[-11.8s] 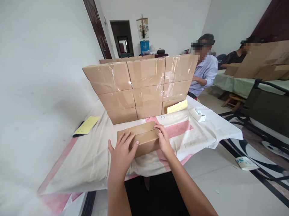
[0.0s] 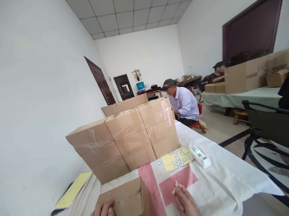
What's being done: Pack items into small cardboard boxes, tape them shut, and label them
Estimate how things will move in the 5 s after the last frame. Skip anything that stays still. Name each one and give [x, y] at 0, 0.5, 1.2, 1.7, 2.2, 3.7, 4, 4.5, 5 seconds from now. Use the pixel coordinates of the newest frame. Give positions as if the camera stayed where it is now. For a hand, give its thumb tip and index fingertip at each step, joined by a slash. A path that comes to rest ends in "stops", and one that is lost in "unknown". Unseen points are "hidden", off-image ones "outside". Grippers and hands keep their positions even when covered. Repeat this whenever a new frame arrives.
small cardboard box: hidden hidden [124, 209] [125, 207] [124, 208] [121, 208] [120, 208] stops
strip of clear tape: [177, 182] [175, 183] [172, 184] [174, 182] [173, 183] [167, 187] [148, 184] [136, 189] [137, 190]

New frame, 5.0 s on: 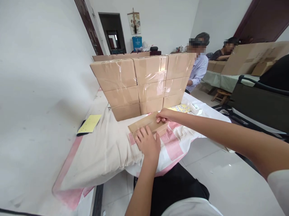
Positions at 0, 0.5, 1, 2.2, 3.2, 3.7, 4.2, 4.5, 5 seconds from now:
small cardboard box: [147, 126] [147, 127] [148, 129] [148, 126] [143, 119] stops
strip of clear tape: [157, 120] [157, 120] [158, 120] [158, 118] [153, 109] stops
yellow sheet of blue-edged labels: [181, 109] [181, 109] [181, 109] [181, 109] [181, 109] [175, 107] [176, 106] stops
left hand: [155, 133]/[147, 127] [154, 134]/[147, 127] [154, 135]/[147, 128] [153, 133]/[146, 126] [179, 116]/[181, 116] [176, 118]/[177, 117] [176, 116]/[177, 114] [176, 113]/[173, 111] [176, 114]/[174, 112]
right hand: [156, 119]/[156, 118] [155, 119]/[157, 122] [156, 120]/[161, 124] [155, 117]/[157, 117] [188, 111]/[188, 110] [182, 108]/[184, 110] [180, 108]/[181, 108] [177, 109]/[177, 109] [176, 110]/[175, 109]

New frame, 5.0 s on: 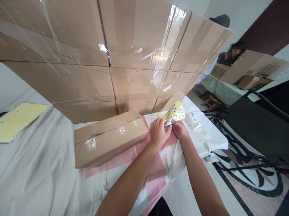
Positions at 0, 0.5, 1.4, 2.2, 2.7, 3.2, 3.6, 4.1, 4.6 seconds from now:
small blue-edged white label: [169, 124] [166, 123] [162, 120] [163, 121] [163, 120] [161, 120] [161, 119] [164, 113] [162, 105]
left hand: [170, 126]/[167, 122] [166, 122]/[166, 123] [160, 121]/[162, 122] [161, 121]/[163, 123] [161, 120]/[163, 121] [161, 120]/[162, 121] [160, 119]/[160, 119] [160, 120]/[160, 120] [158, 117]/[162, 123]
right hand: [171, 121]/[170, 119] [170, 124]/[169, 122] [179, 118]/[183, 119] [167, 120]/[168, 113] [162, 119]/[161, 113] [163, 120]/[162, 121] [162, 119]/[163, 121] [164, 111]/[164, 112] [163, 105]/[162, 107]

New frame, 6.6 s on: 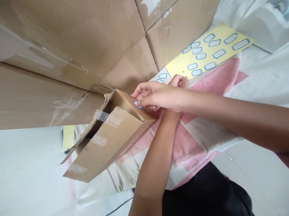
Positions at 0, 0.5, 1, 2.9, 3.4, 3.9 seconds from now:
small blue-edged white label: hidden [140, 112] [140, 117] stops

